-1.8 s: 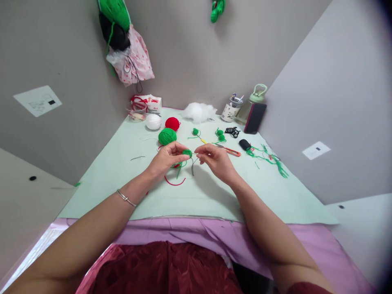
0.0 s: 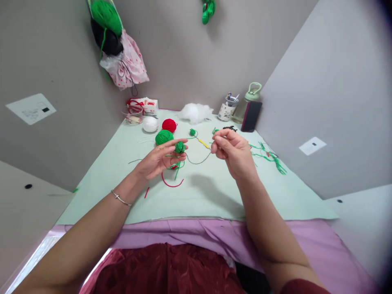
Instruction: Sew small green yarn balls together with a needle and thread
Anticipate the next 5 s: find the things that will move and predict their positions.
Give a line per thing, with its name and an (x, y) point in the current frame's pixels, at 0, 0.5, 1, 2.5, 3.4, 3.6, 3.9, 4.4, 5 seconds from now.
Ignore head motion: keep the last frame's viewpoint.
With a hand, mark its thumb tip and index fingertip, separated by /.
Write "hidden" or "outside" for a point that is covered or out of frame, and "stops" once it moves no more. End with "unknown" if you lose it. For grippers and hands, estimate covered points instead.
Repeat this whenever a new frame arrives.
small green yarn ball piece: (179, 148) (177, 156) (178, 153) (178, 145) (180, 148) stops
sewing needle with dark thread: (214, 139) (249, 130) (233, 130) (186, 156) stops
left hand: (177, 147)/(186, 142) (184, 160)/(182, 155) (184, 157)/(183, 148) (179, 149)/(176, 143) (182, 152)/(176, 148) stops
right hand: (215, 136)/(216, 140) (255, 122)/(252, 124) (239, 132)/(238, 128) (188, 158)/(187, 160) (186, 158)/(186, 160) stops

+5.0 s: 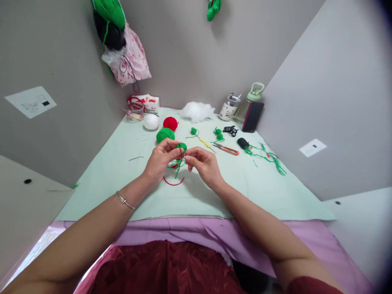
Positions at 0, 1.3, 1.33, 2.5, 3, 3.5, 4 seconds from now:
small green yarn ball piece: (182, 148) (191, 163) (191, 163) (187, 154) (186, 155) (183, 150) (188, 155)
sewing needle with dark thread: (185, 154) (217, 137) (219, 137) (218, 138) (194, 152) (204, 143) (194, 153)
left hand: (185, 150)/(179, 147) (195, 168)/(194, 162) (195, 168)/(194, 162) (189, 155)/(189, 150) (191, 158)/(186, 153) (187, 153)/(184, 148) (191, 161)/(190, 153)
right hand: (184, 157)/(186, 157) (218, 135)/(220, 138) (220, 134)/(222, 137) (219, 135)/(215, 127) (198, 151)/(195, 156) (205, 143)/(203, 150) (194, 154)/(195, 157)

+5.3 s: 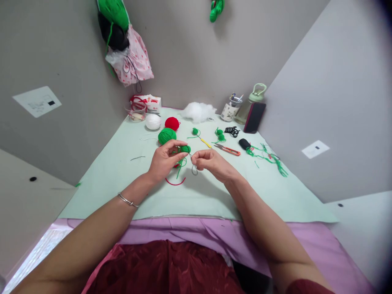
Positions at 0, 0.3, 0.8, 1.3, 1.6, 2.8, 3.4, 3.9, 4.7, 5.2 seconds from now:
small green yarn ball piece: (185, 149) (185, 148) (180, 144) (170, 137) (169, 137) (181, 144) (187, 152) stops
sewing needle with dark thread: (191, 157) (188, 167) (189, 170) (232, 140) (218, 168) (196, 149) (193, 153) (196, 147) (189, 156) (188, 157)
left hand: (188, 154)/(186, 147) (187, 154)/(185, 144) (182, 149)/(181, 139) (171, 138)/(168, 134) (169, 137)/(167, 134) (181, 145)/(180, 140) (190, 153)/(188, 148) (187, 150)/(186, 147) stops
right hand: (194, 164)/(193, 165) (188, 172)/(190, 174) (190, 172)/(191, 175) (238, 139)/(234, 133) (227, 171)/(221, 175) (197, 148)/(197, 156) (197, 155)/(195, 159) (198, 148)/(198, 153) (191, 157)/(189, 158) (189, 159)/(190, 160)

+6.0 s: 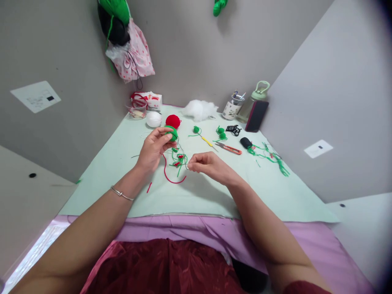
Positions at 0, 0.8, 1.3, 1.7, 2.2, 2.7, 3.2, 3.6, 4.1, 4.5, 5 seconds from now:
small green yarn ball piece: (173, 136) (181, 144) (175, 139) (174, 138) (187, 150) (190, 155) (185, 150) (185, 150) (175, 139) (171, 135) (172, 133)
sewing needle with dark thread: (188, 167) (189, 158) (196, 153) (203, 146) (193, 150) (198, 153) (195, 148) (193, 150) (190, 168) (207, 138) (252, 120)
left hand: (174, 135)/(172, 132) (183, 144)/(181, 140) (176, 139)/(176, 136) (175, 137)/(174, 134) (189, 148)/(186, 146) (194, 157)/(190, 153) (187, 147)/(185, 147) (186, 147)/(184, 147) (175, 139)/(174, 136) (170, 134)/(170, 131) (170, 134)/(167, 132)
right hand: (189, 165)/(193, 171) (188, 159)/(190, 162) (195, 154)/(197, 159) (205, 145)/(205, 149) (195, 152)/(194, 154) (201, 152)/(201, 155) (196, 151)/(195, 150) (194, 154)/(195, 156) (192, 170)/(194, 170) (211, 141)/(208, 140) (245, 126)/(257, 108)

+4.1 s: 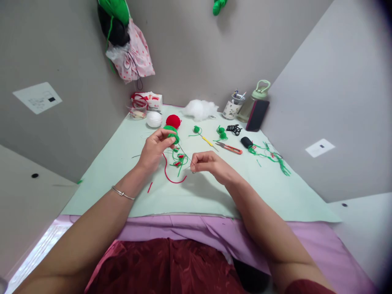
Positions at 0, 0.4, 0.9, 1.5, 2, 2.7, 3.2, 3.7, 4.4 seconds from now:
small green yarn ball piece: (175, 139) (171, 135) (172, 133) (171, 137) (173, 138) (187, 151) (187, 151) (185, 148) (183, 147)
sewing needle with dark thread: (190, 167) (206, 137) (252, 119) (257, 119) (229, 132) (195, 148) (195, 148) (195, 146) (190, 154)
left hand: (175, 139)/(174, 136) (170, 134)/(170, 131) (170, 134)/(167, 131) (170, 136)/(172, 134) (175, 139)/(176, 135) (190, 152)/(189, 147) (189, 152)/(190, 147) (188, 149)/(187, 145) (186, 147)/(186, 143)
right hand: (192, 169)/(194, 170) (211, 141)/(208, 140) (245, 126)/(257, 108) (242, 124)/(244, 127) (231, 130)/(230, 120) (195, 149)/(195, 152) (197, 149)/(196, 151) (199, 146)/(196, 148) (187, 159)/(190, 155)

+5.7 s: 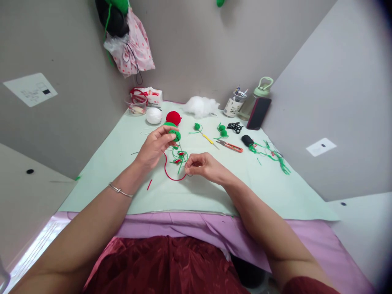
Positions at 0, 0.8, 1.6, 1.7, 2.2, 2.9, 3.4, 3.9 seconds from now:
small green yarn ball piece: (175, 136) (171, 134) (181, 137) (183, 139) (184, 141) stops
sewing needle with dark thread: (185, 167) (257, 116) (206, 144) (197, 147) (192, 148) stops
left hand: (177, 135)/(177, 132) (175, 134)/(170, 133) (181, 133)/(186, 135) (182, 135)/(187, 136) (185, 138)/(190, 138) (185, 140)/(190, 139) (186, 141)/(189, 137) (187, 147)/(185, 138)
right hand: (184, 172)/(186, 172) (242, 124)/(247, 118) (208, 145)/(208, 147) (200, 149)/(199, 151) (196, 150)/(192, 153) stops

